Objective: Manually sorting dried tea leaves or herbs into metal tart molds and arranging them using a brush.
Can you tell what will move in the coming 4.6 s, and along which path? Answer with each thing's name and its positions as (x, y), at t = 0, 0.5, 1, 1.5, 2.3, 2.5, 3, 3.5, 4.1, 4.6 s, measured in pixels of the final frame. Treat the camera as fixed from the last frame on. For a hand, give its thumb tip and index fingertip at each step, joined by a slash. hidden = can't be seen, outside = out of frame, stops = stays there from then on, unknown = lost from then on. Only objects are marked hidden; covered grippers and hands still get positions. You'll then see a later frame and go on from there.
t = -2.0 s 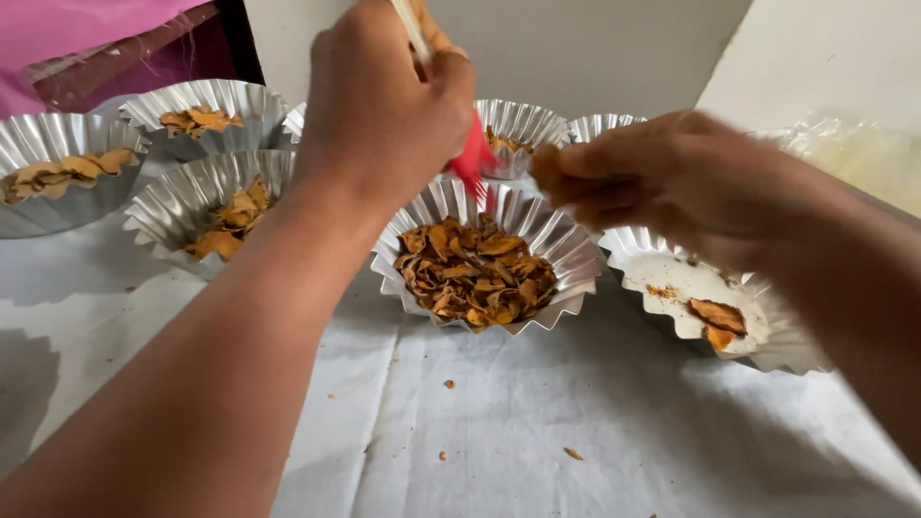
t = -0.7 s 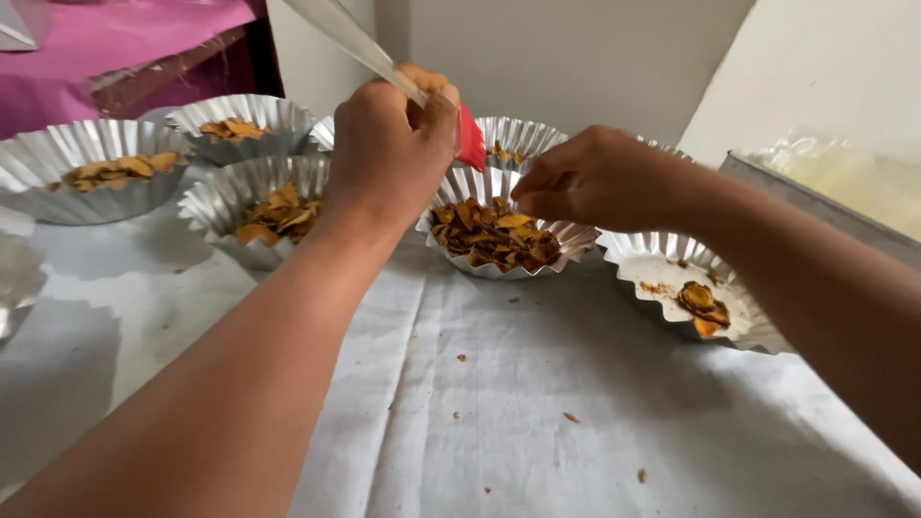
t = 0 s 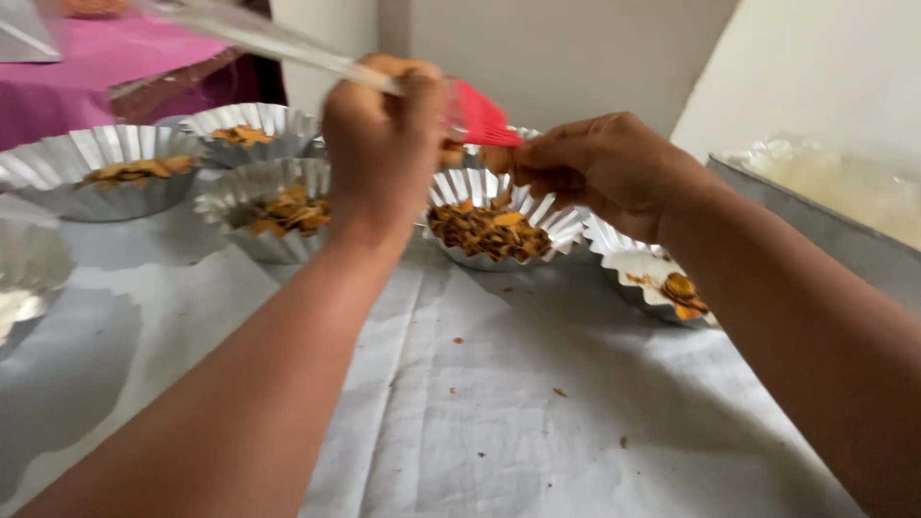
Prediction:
red silicone brush with clear handle: (377, 81) (426, 117) (405, 117) (407, 114) (400, 118) (436, 129) (415, 123) (421, 123) (417, 121) (411, 109)
pinch of dried herb slices: (501, 157) (532, 175) (615, 133) (637, 276) (637, 276) (637, 276) hidden hidden hidden hidden
pinch of dried herb slices: hidden hidden hidden hidden (518, 169) (532, 152) (634, 271) hidden hidden hidden
pinch of dried herb slices: hidden hidden hidden hidden hidden hidden hidden hidden (501, 230) (513, 183)
left hand: (427, 75)/(443, 82) (449, 120)/(469, 139) (425, 119)/(437, 136) (415, 110)/(433, 121) (415, 115)/(432, 122) (454, 123)/(466, 136) (431, 118)/(440, 130) (436, 119)/(444, 133) (438, 122)/(443, 138) (447, 98)/(456, 112)
right hand: (529, 152)/(516, 160) (549, 164)/(539, 177) (645, 129)/(627, 135) (523, 265)/(519, 249) (544, 171)/(536, 177) (557, 159)/(544, 163) (653, 279)/(651, 270) (621, 218)/(621, 207) (516, 229)/(511, 232) (537, 171)/(522, 181)

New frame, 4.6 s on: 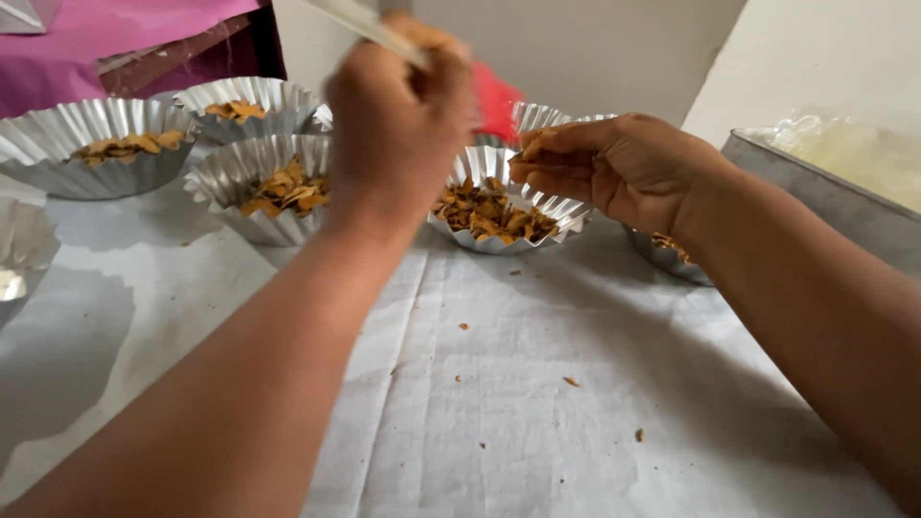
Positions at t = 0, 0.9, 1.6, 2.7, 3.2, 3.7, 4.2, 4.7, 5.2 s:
red silicone brush with clear handle: (417, 60) (430, 88) (409, 79) (416, 91) (416, 99) (402, 83) (398, 86) (390, 73) (416, 96)
pinch of dried herb slices: hidden (521, 226) (533, 141) hidden hidden hidden hidden hidden hidden
pinch of dried herb slices: hidden hidden hidden (505, 222) (543, 133) (583, 99) hidden hidden hidden
pinch of dried herb slices: hidden hidden hidden hidden hidden hidden hidden (481, 223) (526, 159)
left hand: (456, 48)/(465, 65) (452, 83)/(451, 104) (437, 80)/(446, 86) (430, 93)/(445, 102) (446, 107)/(457, 120) (423, 83)/(432, 96) (415, 85)/(424, 92) (405, 68)/(416, 83) (441, 100)/(455, 104)
right hand: (550, 135)/(534, 146) (550, 238)/(528, 227) (548, 131)/(541, 141) (525, 236)/(511, 226) (549, 128)/(538, 136) (607, 95)/(593, 96) (676, 189)/(682, 192) (512, 238)/(485, 233) (544, 147)/(530, 154)

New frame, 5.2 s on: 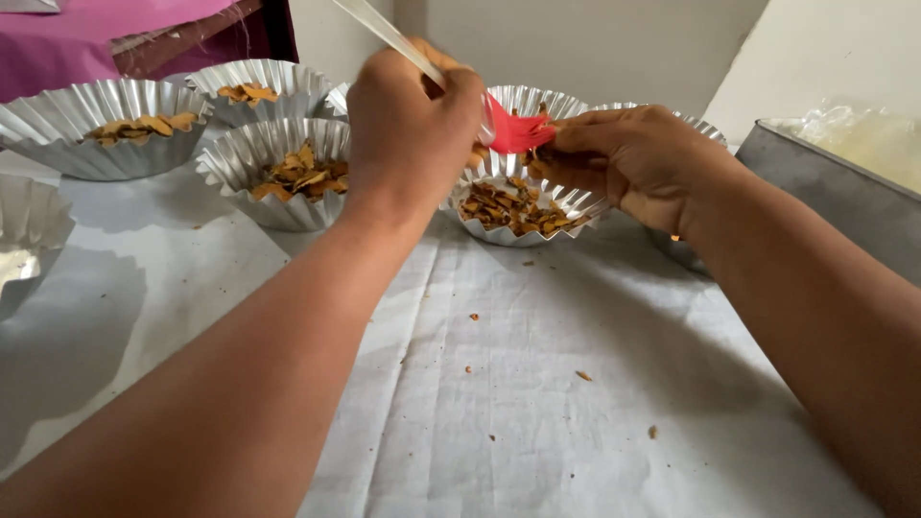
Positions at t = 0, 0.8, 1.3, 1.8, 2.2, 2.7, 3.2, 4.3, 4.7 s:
red silicone brush with clear handle: (436, 78) (417, 61) (425, 70) (430, 75) (431, 78) (439, 91) (429, 68) (445, 65) (447, 94)
pinch of dried herb slices: (545, 147) (615, 74) hidden hidden hidden hidden hidden hidden hidden
pinch of dried herb slices: hidden hidden hidden hidden hidden hidden hidden (571, 134) (687, 87)
left hand: (462, 82)/(476, 87) (437, 59)/(447, 72) (443, 70)/(454, 78) (451, 73)/(456, 83) (458, 73)/(460, 83) (452, 104)/(462, 120) (443, 57)/(448, 66) (472, 67)/(483, 78) (468, 106)/(473, 121)
right hand: (564, 134)/(549, 141) (647, 65)/(628, 73) (680, 182)/(687, 167) (618, 190)/(614, 177) (579, 258)/(581, 259) (663, 248)/(643, 210) (521, 243)/(518, 182) (594, 117)/(585, 129) (704, 76)/(685, 89)

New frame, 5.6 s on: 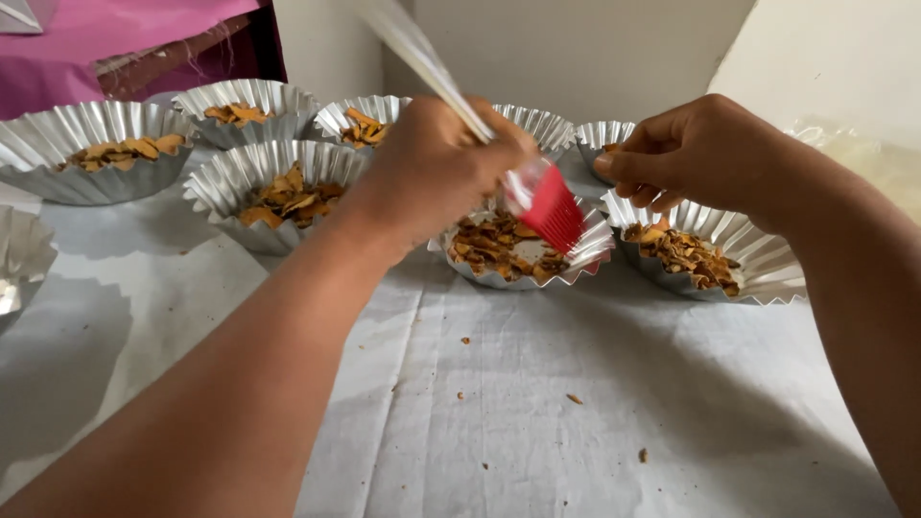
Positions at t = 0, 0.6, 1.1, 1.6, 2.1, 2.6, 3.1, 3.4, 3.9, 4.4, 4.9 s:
red silicone brush with clear handle: (478, 127) (406, 80) (409, 93) (402, 76) (423, 107) (467, 137) (468, 113) (426, 86) (437, 105) (439, 117) (469, 127)
pinch of dried herb slices: hidden hidden (503, 240) (555, 148) (574, 146) hidden hidden hidden hidden hidden hidden
pinch of dried herb slices: hidden hidden hidden hidden hidden hidden hidden (512, 224) (505, 238) (540, 162) (630, 162)
left hand: (525, 161)/(535, 160) (436, 81)/(445, 84) (424, 94)/(438, 115) (433, 72)/(448, 75) (442, 106)/(455, 122) (475, 139)/(458, 166) (491, 114)/(495, 123) (429, 73)/(433, 97) (442, 96)/(454, 132) (450, 114)/(462, 126) (494, 132)/(505, 134)
right hand: (602, 169)/(625, 191) (554, 195)/(556, 174) (528, 241)/(511, 235) (572, 142)/(562, 143) (590, 139)/(581, 132) (659, 202)/(646, 197) (579, 176)/(574, 157) (524, 256)/(521, 206) (525, 250)/(512, 239) (558, 151)/(551, 155) (640, 151)/(626, 148)

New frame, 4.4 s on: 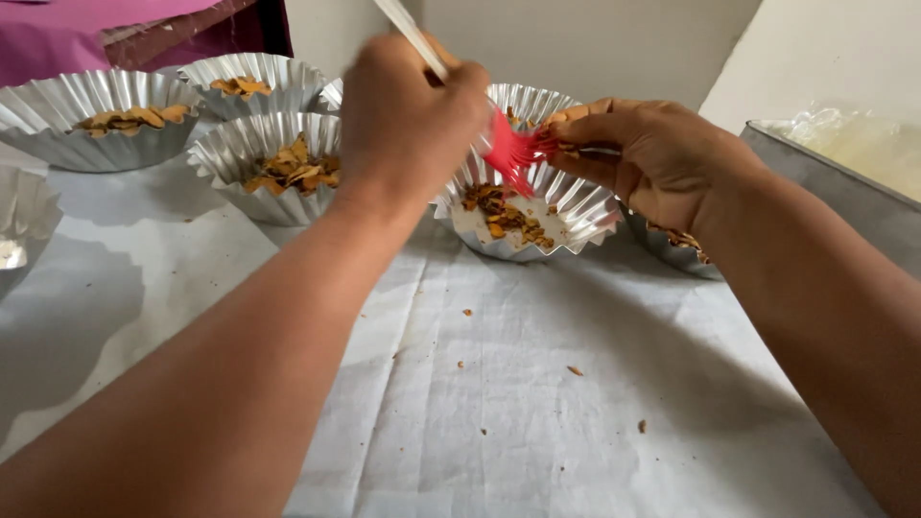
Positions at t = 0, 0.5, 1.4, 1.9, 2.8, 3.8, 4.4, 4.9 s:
red silicone brush with clear handle: (449, 83) (481, 94) (466, 115) (414, 45) (440, 80) (464, 102) (450, 90) (450, 83)
pinch of dried herb slices: (551, 135) (644, 138) hidden hidden hidden hidden hidden hidden
pinch of dried herb slices: hidden hidden hidden (498, 213) (547, 132) (699, 212) hidden hidden
left hand: (461, 80)/(473, 94) (507, 99)/(517, 102) (486, 132)/(476, 147) (411, 20)/(413, 57) (450, 71)/(466, 91) (496, 113)/(496, 130) (455, 87)/(462, 105) (454, 58)/(444, 83)
right hand: (570, 124)/(563, 129) (655, 126)/(640, 124) (630, 158)/(645, 166) (532, 230)/(491, 206) (565, 127)/(550, 128) (694, 188)/(696, 196) (577, 264)/(577, 238) (594, 283)/(570, 263)

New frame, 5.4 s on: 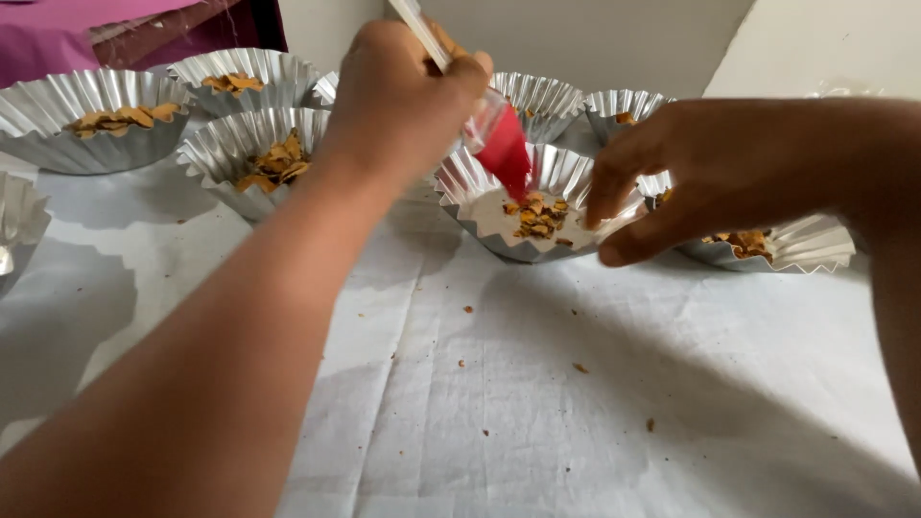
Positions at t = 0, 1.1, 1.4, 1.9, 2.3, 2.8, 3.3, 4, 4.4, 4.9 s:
red silicone brush with clear handle: (456, 79) (474, 80) (458, 81) (405, 48) (399, 45) (399, 47) (405, 48) (449, 75) (452, 75) (441, 94)
pinch of dried herb slices: hidden hidden hidden (503, 190) (510, 190) (510, 189) (524, 161) (689, 119) hidden hidden
left hand: (470, 66)/(476, 80) (512, 90)/(515, 103) (477, 80)/(467, 123) (416, 35)/(421, 52) (405, 36)/(405, 71) (403, 38)/(406, 64) (415, 31)/(423, 57) (488, 84)/(492, 92) (479, 77)/(485, 83) (454, 98)/(450, 119)
right hand: (617, 257)/(612, 231) (640, 195)/(619, 200) (603, 170)/(587, 158) (502, 216)/(517, 185) (501, 207)/(490, 198) (509, 216)/(503, 195) (527, 167)/(517, 149) (712, 143)/(684, 117) (683, 163)/(713, 154) (546, 274)/(561, 240)

